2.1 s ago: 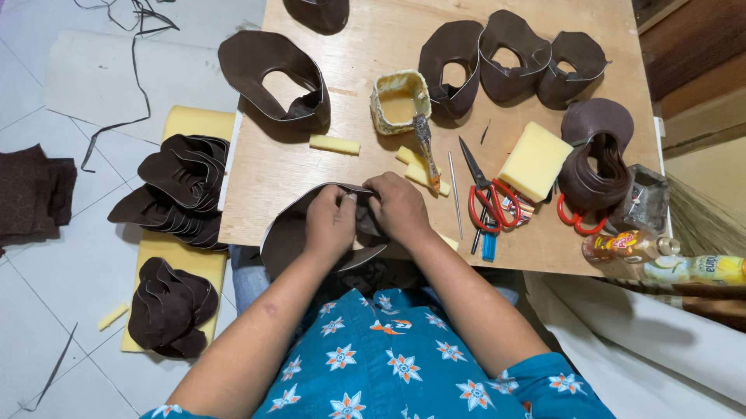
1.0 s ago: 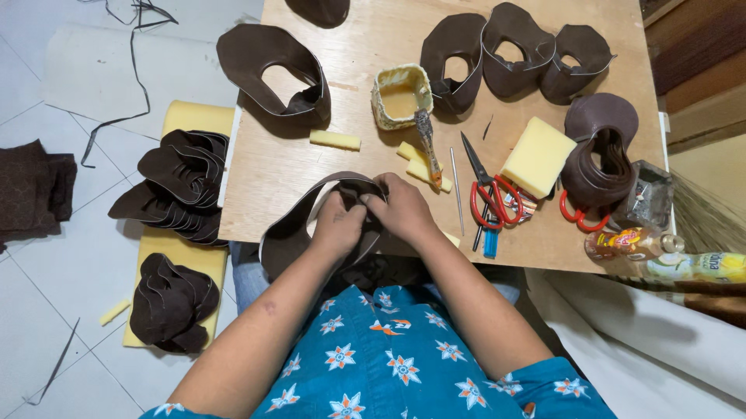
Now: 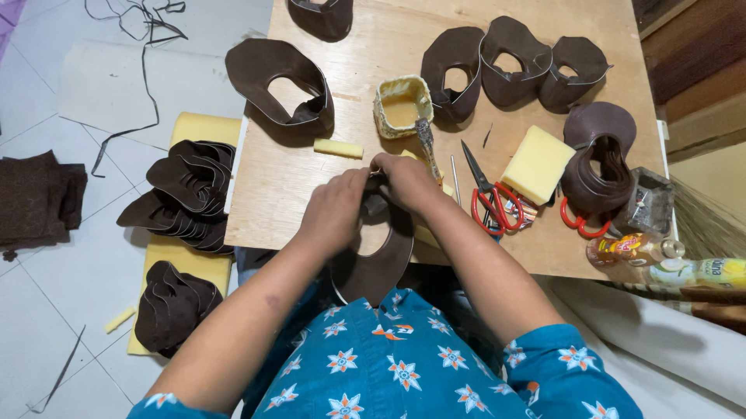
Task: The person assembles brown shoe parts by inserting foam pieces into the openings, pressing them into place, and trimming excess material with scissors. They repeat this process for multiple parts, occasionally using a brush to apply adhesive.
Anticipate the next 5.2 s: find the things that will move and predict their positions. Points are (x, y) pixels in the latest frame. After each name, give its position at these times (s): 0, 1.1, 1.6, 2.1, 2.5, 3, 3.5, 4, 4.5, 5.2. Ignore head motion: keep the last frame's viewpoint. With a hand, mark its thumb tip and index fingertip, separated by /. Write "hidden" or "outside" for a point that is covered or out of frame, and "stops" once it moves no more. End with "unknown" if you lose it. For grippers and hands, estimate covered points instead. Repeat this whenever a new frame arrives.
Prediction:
brown leather shoe upper: (372, 240) (365, 237) (367, 235) (371, 235) (369, 235) (367, 234) (367, 125) (375, 138) (362, 138) (336, 228)
left hand: (353, 204)/(364, 170) (362, 197)/(365, 172) (369, 186)/(367, 171) (370, 183)/(364, 172) (370, 185)/(364, 171) (370, 187)/(367, 176) (348, 179)/(359, 168) (348, 170)/(352, 169) (390, 246)/(377, 254) (376, 195)/(351, 183)
right hand: (382, 184)/(376, 166) (370, 187)/(380, 180) (369, 186)/(384, 181) (384, 198)/(392, 177) (374, 193)/(383, 185) (368, 190)/(372, 180) (406, 153)/(407, 145) (394, 167)/(388, 162) (390, 175)/(391, 171) (413, 137)/(435, 122)

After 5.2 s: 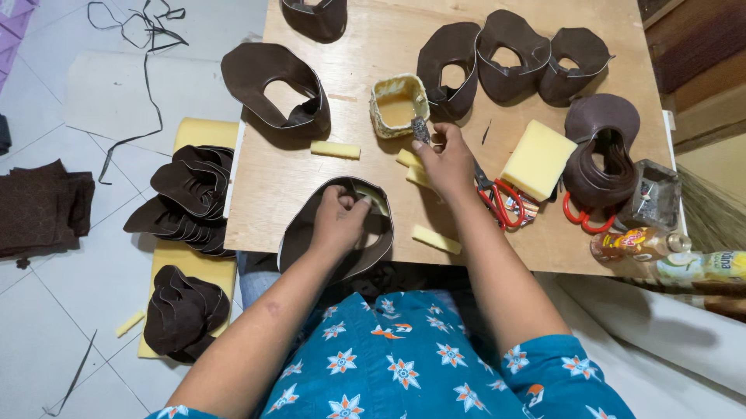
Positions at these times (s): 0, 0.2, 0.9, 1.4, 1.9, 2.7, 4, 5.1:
orange-handled glue brush: (422, 134) (423, 129) (441, 169) (463, 166) (442, 143) (435, 120) (400, 188) (376, 184)
square glue container: (399, 106) (399, 106) (397, 130) stops
left hand: (374, 195)/(350, 184) (368, 200)/(354, 166) (361, 204)/(351, 167) (370, 196)/(356, 174) (368, 201)/(359, 172) (366, 199)/(361, 169) (363, 206)/(356, 171) (361, 207)/(358, 173)
right hand: (410, 136)/(433, 120) (406, 125)/(420, 105) (439, 125)/(442, 96) (486, 168)/(494, 158) (440, 150)/(440, 141) (435, 132)/(440, 120) (407, 198)/(403, 194) (384, 201)/(383, 191)

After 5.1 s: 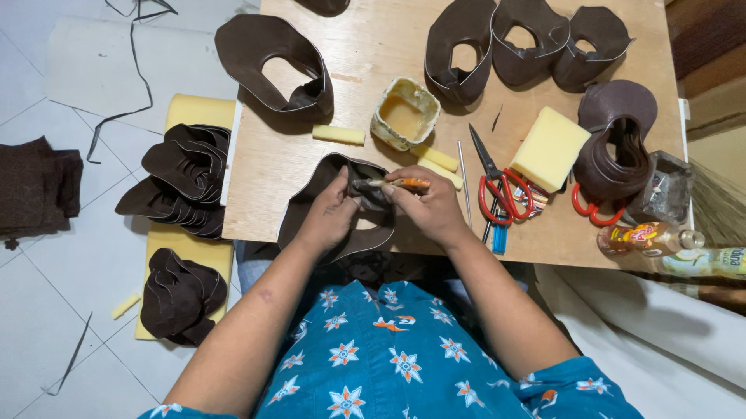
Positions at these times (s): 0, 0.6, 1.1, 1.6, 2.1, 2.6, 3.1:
orange-handled glue brush: (393, 183) (390, 189) (399, 175) (393, 179) (410, 184) (398, 194) (389, 200)
left hand: (364, 195)/(361, 159) (364, 196)/(363, 155) (364, 196)/(355, 155) (365, 194)/(350, 154) (359, 195)/(345, 158) (352, 198)/(338, 161) (352, 196)/(337, 159)
right hand: (389, 190)/(388, 180) (391, 198)/(389, 185) (394, 182)/(396, 173) (390, 187)/(387, 177) (405, 180)/(405, 180) (396, 189)/(397, 190) (387, 208)/(388, 199)

